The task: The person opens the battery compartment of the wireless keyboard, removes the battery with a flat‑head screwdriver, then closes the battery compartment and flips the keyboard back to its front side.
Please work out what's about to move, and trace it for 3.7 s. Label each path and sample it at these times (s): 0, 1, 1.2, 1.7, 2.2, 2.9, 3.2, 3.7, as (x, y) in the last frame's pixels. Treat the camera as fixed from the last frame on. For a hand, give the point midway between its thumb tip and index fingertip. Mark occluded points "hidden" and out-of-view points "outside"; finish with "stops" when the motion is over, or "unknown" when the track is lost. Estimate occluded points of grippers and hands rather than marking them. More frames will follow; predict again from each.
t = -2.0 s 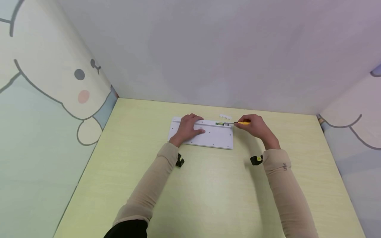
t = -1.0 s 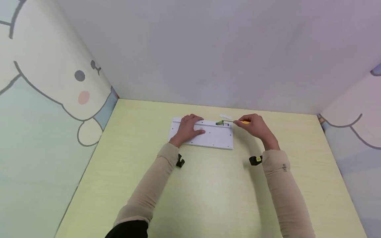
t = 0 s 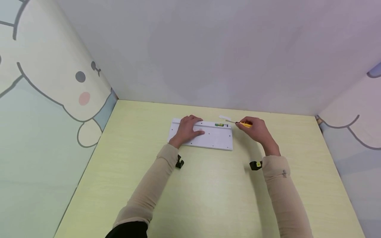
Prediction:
yellow-handled screwdriver: (241, 124) (253, 128) (254, 129) (255, 134) (255, 139) (253, 141) stops
right hand: (240, 125) (253, 129) (256, 130) (257, 136) (256, 139) (257, 135) (254, 128) (244, 123)

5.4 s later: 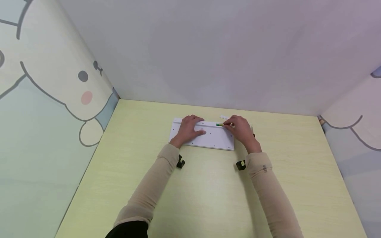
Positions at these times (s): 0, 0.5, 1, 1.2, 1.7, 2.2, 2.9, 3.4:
green and yellow battery: (221, 125) (221, 124) (225, 122) (228, 119) (235, 117) (237, 117) (240, 119) (240, 120)
right hand: (225, 126) (226, 125) (230, 123) (234, 121) (241, 119) (244, 119) (247, 120) (247, 121)

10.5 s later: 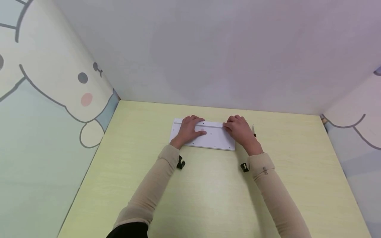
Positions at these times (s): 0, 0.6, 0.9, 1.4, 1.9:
left hand: (205, 126) (206, 126) (209, 127) (220, 130) (231, 134)
right hand: (225, 127) (227, 128) (232, 128) (247, 134) (257, 140)

